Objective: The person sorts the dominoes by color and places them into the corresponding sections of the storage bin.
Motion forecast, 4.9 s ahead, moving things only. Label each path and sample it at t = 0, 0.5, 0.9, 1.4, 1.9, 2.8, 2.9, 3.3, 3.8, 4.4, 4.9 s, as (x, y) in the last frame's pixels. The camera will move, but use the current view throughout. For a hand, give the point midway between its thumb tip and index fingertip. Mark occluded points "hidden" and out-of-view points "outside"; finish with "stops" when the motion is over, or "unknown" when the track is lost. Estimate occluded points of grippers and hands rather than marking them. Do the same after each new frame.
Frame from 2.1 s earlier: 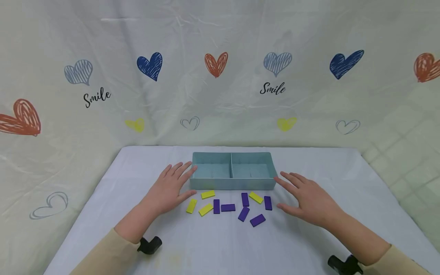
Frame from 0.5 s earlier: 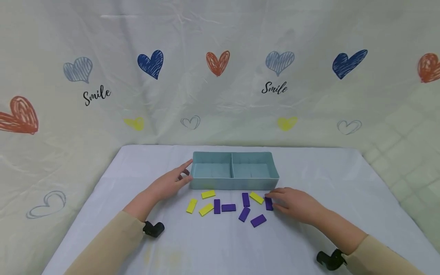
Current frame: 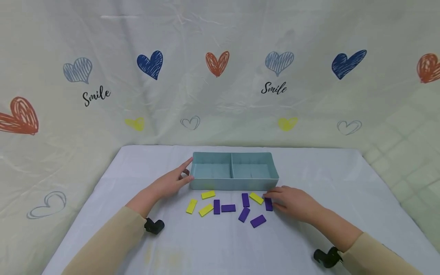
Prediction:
purple domino: (269, 205) (269, 205) (272, 206) (272, 207) (272, 207) (276, 193) (276, 190) (265, 177) (246, 167) (222, 164) (209, 163)
right hand: (276, 204) (277, 205) (281, 208) (282, 209) (284, 210) (286, 196) (286, 193) (276, 180) (255, 170) (231, 166) (218, 165)

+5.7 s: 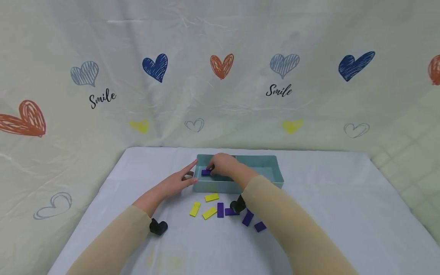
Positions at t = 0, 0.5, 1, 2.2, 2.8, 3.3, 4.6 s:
right hand: (214, 172) (212, 173) (210, 173) (213, 170) (230, 172) (255, 190) (269, 226)

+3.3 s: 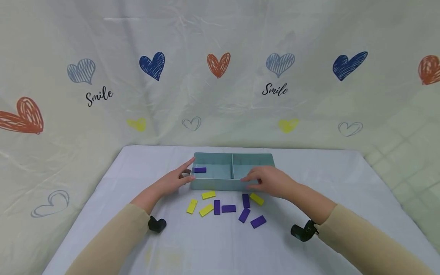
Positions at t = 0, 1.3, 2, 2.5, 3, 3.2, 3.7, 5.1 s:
purple domino: (258, 222) (258, 222) (259, 219) (260, 206) (253, 188) (246, 182) (229, 169) (201, 169)
right hand: (251, 188) (264, 223) (266, 222) (268, 209) (261, 192) (254, 184) (237, 172) (208, 169)

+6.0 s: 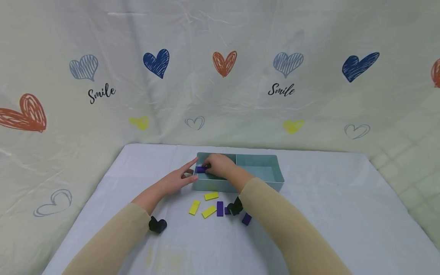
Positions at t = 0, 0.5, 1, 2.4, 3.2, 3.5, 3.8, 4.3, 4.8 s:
right hand: (209, 169) (209, 170) (208, 170) (216, 165) (239, 182) (251, 199) (256, 207) (255, 216) (254, 219)

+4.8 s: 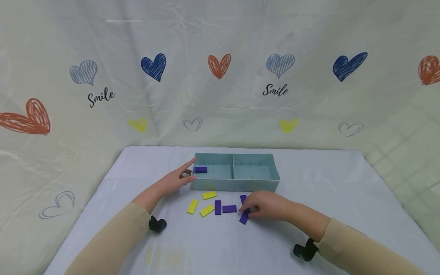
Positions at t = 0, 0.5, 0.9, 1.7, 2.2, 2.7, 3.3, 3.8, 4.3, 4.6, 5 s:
purple domino: (245, 217) (247, 217) (249, 217) (249, 215) (253, 204) (245, 188) (230, 174) (218, 167) (209, 167) (205, 167) (202, 167)
right hand: (250, 216) (253, 218) (256, 219) (257, 218) (261, 207) (255, 192) (239, 177) (227, 170) (217, 169) (212, 169) (210, 168)

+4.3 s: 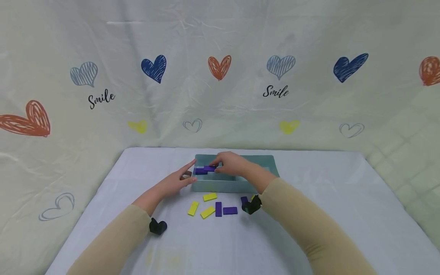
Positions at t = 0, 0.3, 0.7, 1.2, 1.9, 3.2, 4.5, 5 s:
purple domino: (210, 168) (205, 169) (202, 169) stops
right hand: (217, 170) (212, 170) (210, 169) (209, 169) (208, 170) (225, 168) (253, 200) (251, 203)

